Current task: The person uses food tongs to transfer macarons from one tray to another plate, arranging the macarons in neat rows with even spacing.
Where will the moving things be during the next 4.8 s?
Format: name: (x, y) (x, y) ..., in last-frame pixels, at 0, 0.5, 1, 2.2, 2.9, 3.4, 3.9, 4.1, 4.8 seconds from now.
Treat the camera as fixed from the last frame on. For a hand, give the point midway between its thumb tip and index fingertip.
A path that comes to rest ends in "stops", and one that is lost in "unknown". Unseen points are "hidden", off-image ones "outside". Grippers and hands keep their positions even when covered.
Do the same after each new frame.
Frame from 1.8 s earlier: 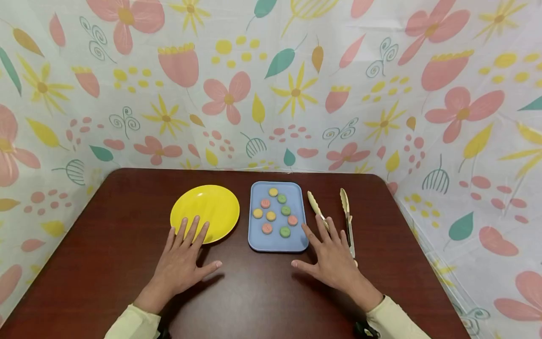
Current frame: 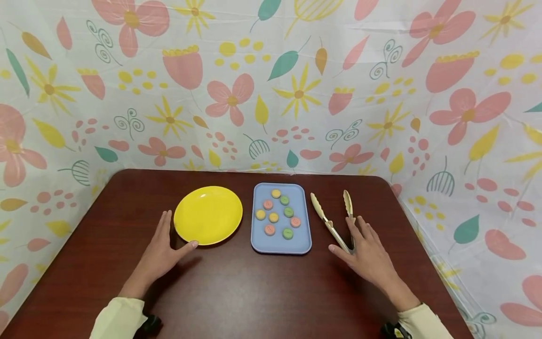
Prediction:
cream-tipped metal tongs: (340, 224) (340, 224) (340, 225) (345, 222) (350, 221) (340, 232) (332, 239) (330, 241) (326, 241)
left hand: (190, 227) (195, 225) stops
right hand: (348, 232) (355, 230) (353, 232) (359, 231) (366, 229) (359, 237) (350, 244) (348, 246) (343, 247)

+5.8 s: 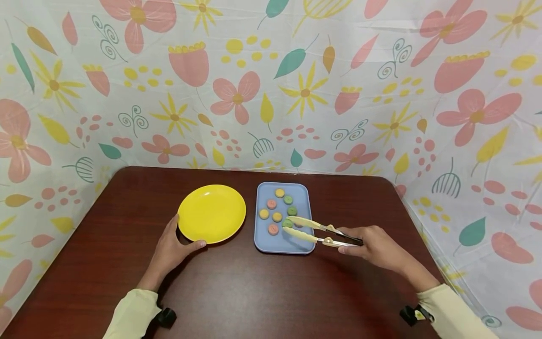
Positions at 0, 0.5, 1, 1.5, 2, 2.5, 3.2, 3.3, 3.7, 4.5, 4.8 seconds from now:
cream-tipped metal tongs: (329, 234) (315, 221) (292, 207) (269, 199) (247, 196) (238, 199) (235, 200) (237, 199) (253, 196) (298, 218) (305, 227)
green macaron: (288, 223) (273, 213) (250, 201) (230, 194) (210, 194) (206, 196) (204, 200) stops
right hand: (345, 240) (332, 226) (307, 214) (286, 203) (263, 201) (256, 203) (252, 204) (254, 203) (269, 201) (314, 222) (322, 232)

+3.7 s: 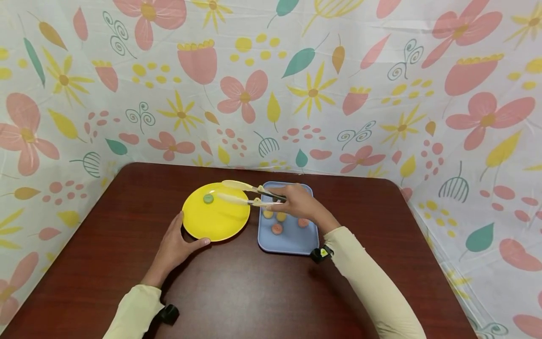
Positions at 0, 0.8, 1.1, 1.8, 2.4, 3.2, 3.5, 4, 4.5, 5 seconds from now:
cream-tipped metal tongs: (258, 195) (303, 218) (310, 227) (317, 239) (318, 241) (319, 236) (314, 224) (296, 213) (276, 205) (263, 199)
pink macaron: (277, 229) (277, 229) (277, 229) (277, 229) (279, 227) (278, 222) (271, 211) (255, 203) (238, 197) (226, 194)
right hand: (274, 201) (319, 223) (327, 234) (333, 245) (334, 246) (334, 242) (329, 231) (313, 220) (294, 212) (279, 206)

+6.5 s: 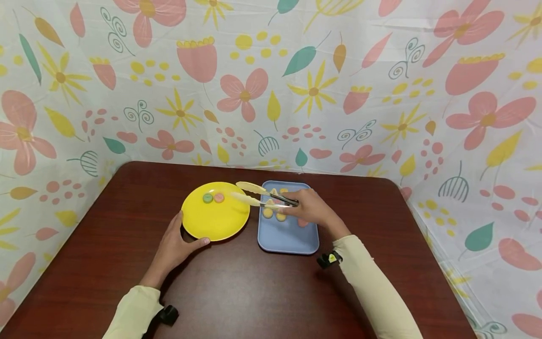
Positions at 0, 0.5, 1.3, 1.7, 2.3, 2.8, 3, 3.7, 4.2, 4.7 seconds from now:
cream-tipped metal tongs: (272, 197) (305, 211) (337, 232) (338, 233) (339, 235) (340, 235) (339, 233) (328, 219) (309, 212) (291, 204)
pink macaron: (303, 222) (303, 222) (303, 222) (303, 222) (304, 220) (304, 220) (302, 217) (287, 202) (271, 199) (253, 194)
right hand: (288, 204) (320, 217) (353, 240) (354, 241) (355, 242) (356, 242) (356, 241) (344, 227) (325, 219) (308, 211)

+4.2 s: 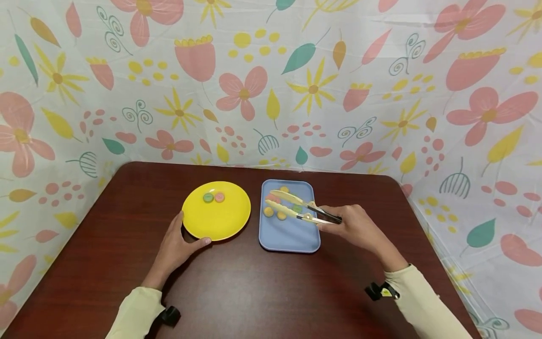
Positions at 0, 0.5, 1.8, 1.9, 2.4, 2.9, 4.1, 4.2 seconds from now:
cream-tipped metal tongs: (310, 211) (291, 203) (265, 199) (265, 200) (270, 196) (300, 195) (334, 217) (333, 217)
pink macaron: (272, 198) (253, 193) (233, 194) (233, 195) stops
right hand: (326, 217) (309, 210) (280, 206) (279, 207) (286, 202) (316, 201) (350, 225) (349, 225)

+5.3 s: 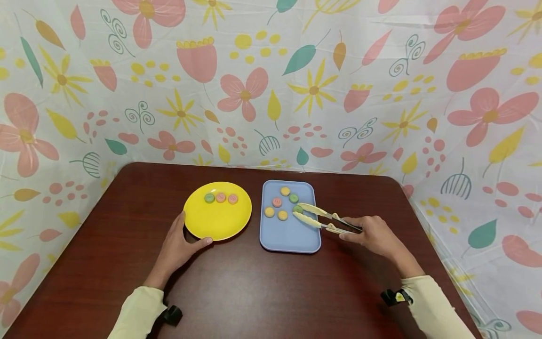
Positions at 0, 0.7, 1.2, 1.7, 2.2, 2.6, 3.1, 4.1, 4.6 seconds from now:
cream-tipped metal tongs: (333, 221) (332, 216) (324, 210) (310, 200) (280, 192) (260, 192) (245, 196) (238, 205) (269, 191)
green macaron: (298, 209) (296, 204) (289, 199) (273, 191) (243, 188) (224, 190) (213, 195) (208, 210) (208, 210)
right hand: (349, 228) (348, 224) (340, 217) (324, 206) (297, 198) (278, 197) (262, 201) (258, 208) (287, 198)

